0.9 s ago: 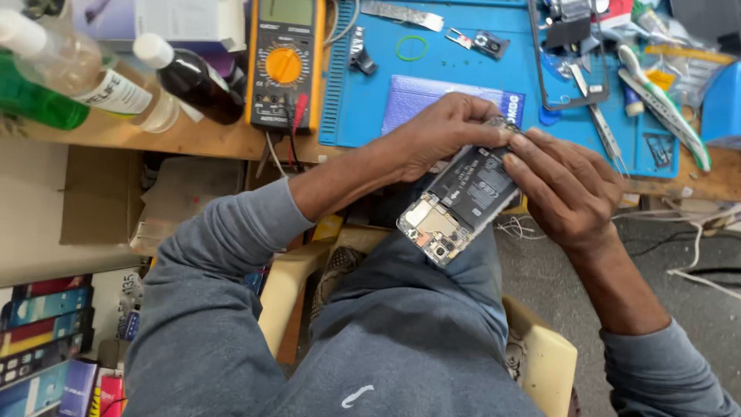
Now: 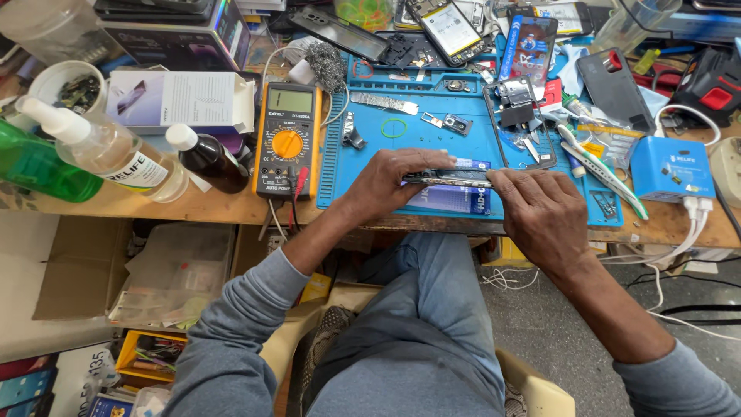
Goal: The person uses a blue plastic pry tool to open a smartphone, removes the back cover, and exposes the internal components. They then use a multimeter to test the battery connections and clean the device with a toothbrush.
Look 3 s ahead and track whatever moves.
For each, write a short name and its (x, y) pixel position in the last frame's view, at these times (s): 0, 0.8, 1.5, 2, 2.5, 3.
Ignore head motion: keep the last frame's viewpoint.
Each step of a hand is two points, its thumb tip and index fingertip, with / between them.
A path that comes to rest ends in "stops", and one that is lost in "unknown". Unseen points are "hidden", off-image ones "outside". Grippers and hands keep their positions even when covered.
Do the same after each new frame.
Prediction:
left hand: (428, 187)/(452, 160) (405, 200)/(419, 186) (399, 209)/(426, 193) (398, 209)/(425, 190) (397, 210)/(420, 187) (405, 215)/(427, 179)
right hand: (508, 189)/(493, 171) (487, 202)/(478, 187) (479, 218)/(498, 180) (477, 218)/(492, 184) (477, 218)/(479, 188) (468, 215)/(476, 182)

